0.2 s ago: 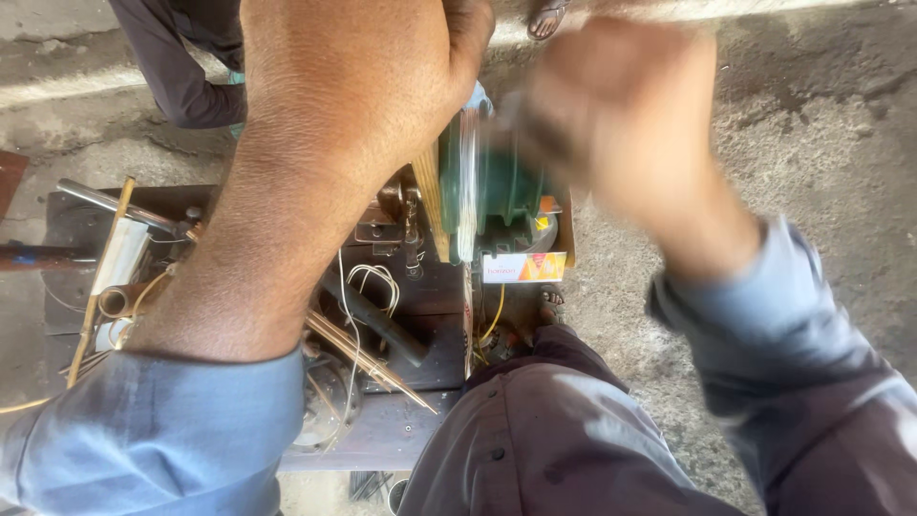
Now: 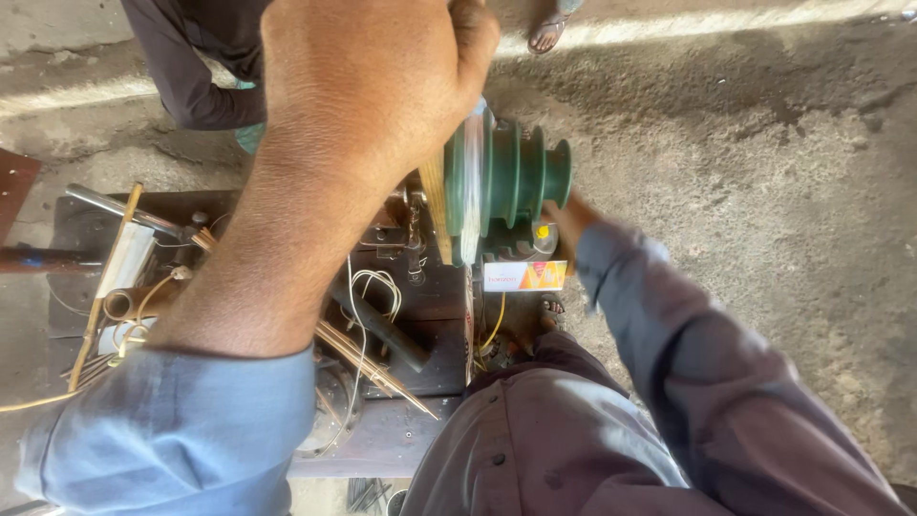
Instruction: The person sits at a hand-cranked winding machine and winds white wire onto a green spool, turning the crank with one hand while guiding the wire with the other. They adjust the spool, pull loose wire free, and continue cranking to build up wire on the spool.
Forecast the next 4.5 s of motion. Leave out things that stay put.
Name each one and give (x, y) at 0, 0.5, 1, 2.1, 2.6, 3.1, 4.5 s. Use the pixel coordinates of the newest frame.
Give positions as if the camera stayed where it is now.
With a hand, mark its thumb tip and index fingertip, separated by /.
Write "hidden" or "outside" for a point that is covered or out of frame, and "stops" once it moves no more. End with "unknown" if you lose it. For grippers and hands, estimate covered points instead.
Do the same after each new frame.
green stepped spool: (507, 175) (503, 186) (508, 178) (503, 180) (488, 179) (507, 182) (501, 164)
left hand: (476, 3)/(437, 13) (472, 16)/(430, 28) (490, 13)/(443, 22) (465, 15)/(421, 33) (464, 20)/(431, 34) (473, 14)/(432, 27) (450, 7)/(429, 10)
right hand: (489, 155)/(494, 166) (522, 115)/(543, 110) (485, 328)/(493, 321) (484, 126)/(489, 127) (517, 217)/(537, 222) (473, 293)/(477, 299) (493, 184)/(502, 166)

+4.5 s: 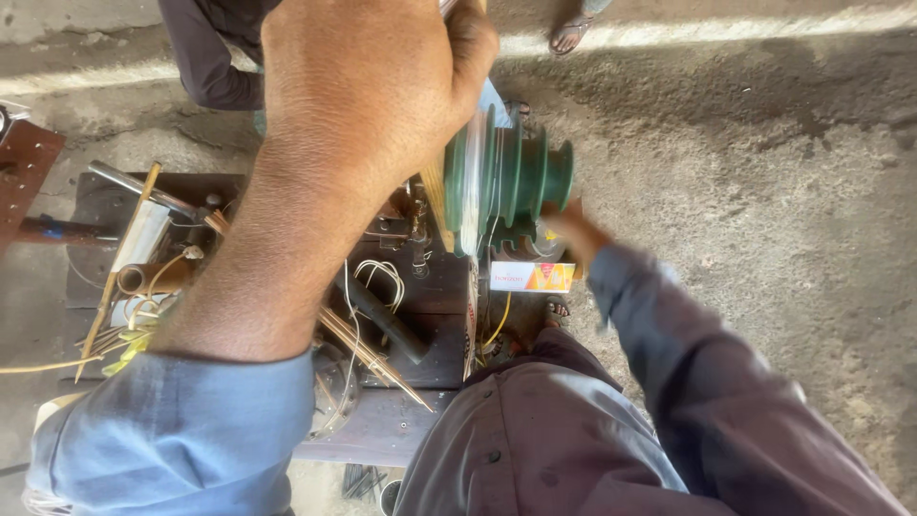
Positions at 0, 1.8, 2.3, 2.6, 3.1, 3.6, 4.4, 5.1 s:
green stepped spool: (509, 175) (503, 176) (493, 173) (486, 170) (475, 166) stops
white wire: (473, 183) (466, 185) (448, 179) (437, 176) (445, 185) stops
right hand: (504, 186)/(514, 168) (502, 311)/(499, 314) (477, 245)/(480, 248) (497, 204)/(501, 206) (474, 331)/(482, 320) (466, 268)/(472, 262) (488, 263)/(502, 261) (493, 113)/(502, 103)

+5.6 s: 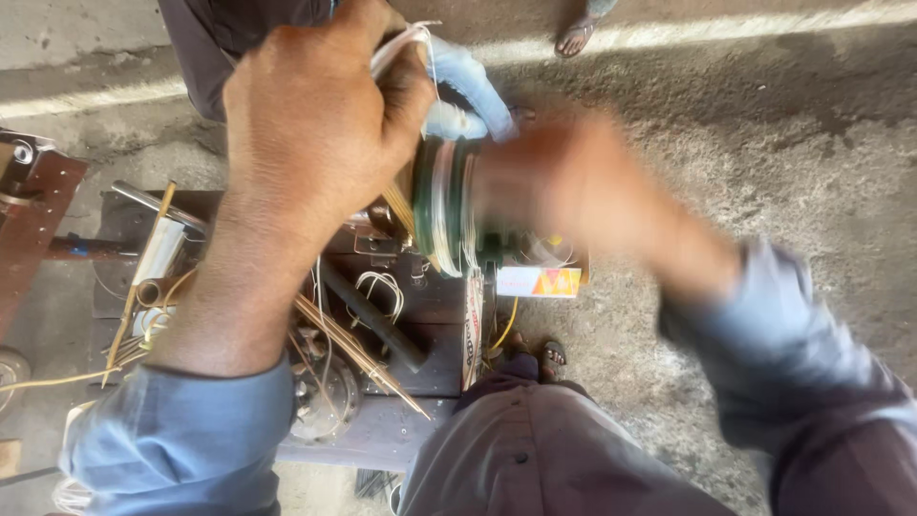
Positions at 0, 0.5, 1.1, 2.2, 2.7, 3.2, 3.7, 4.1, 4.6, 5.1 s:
green stepped spool: (458, 201) (476, 201) (475, 194) (479, 193) (457, 192) (473, 193) stops
white wire: (444, 206) (453, 207) (466, 210) (456, 201) (452, 200) (456, 205) (460, 207) stops
left hand: (421, 53)/(396, 44) (418, 49)/(391, 42) (426, 47)/(395, 44) (424, 42)/(400, 25) (413, 50)/(395, 39) (415, 52)/(394, 37) (420, 51)/(392, 45) (420, 48)/(394, 44) (419, 46)/(392, 37) (426, 41)/(393, 36)
right hand: (505, 213)/(519, 204) (489, 337)/(503, 328) (473, 321)/(472, 318) (492, 145)/(511, 137) (498, 243)/(503, 238) (500, 307)/(499, 308) (480, 337)/(494, 333) (481, 257)/(523, 223) (493, 190)/(496, 173) (501, 118)/(504, 123)

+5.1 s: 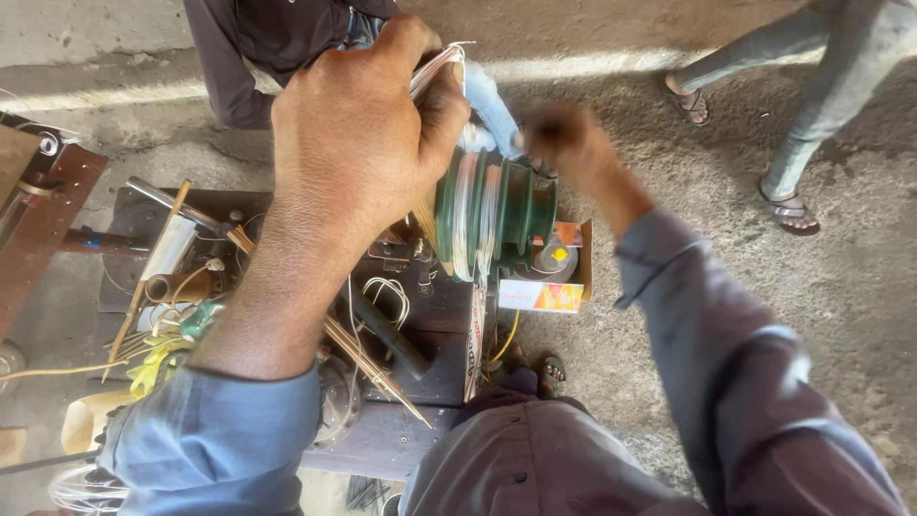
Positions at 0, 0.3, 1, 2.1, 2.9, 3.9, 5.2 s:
right hand: (515, 138)/(518, 142) (493, 366)/(501, 350) unknown

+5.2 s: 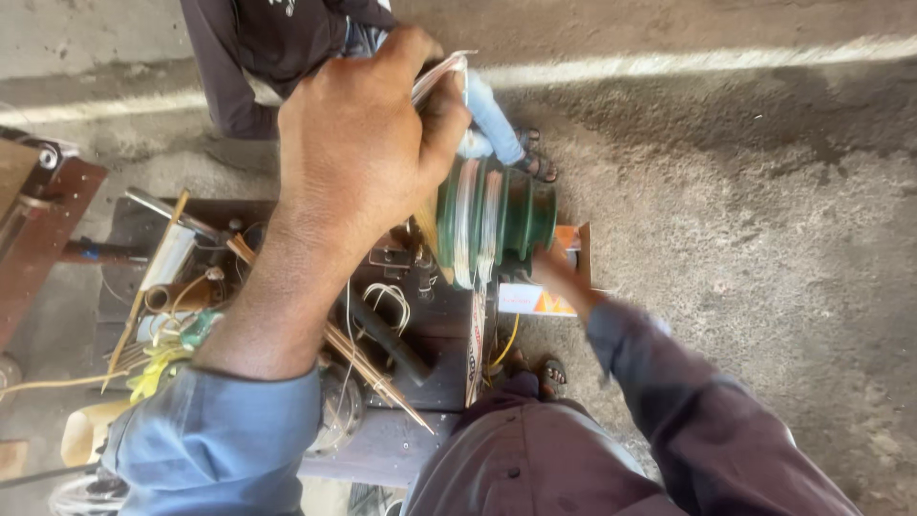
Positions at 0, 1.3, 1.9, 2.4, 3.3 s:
right hand: (495, 244)/(503, 241) (485, 282)/(515, 250) (490, 292)/(506, 279) (507, 191)/(508, 177) (500, 350)/(503, 339)

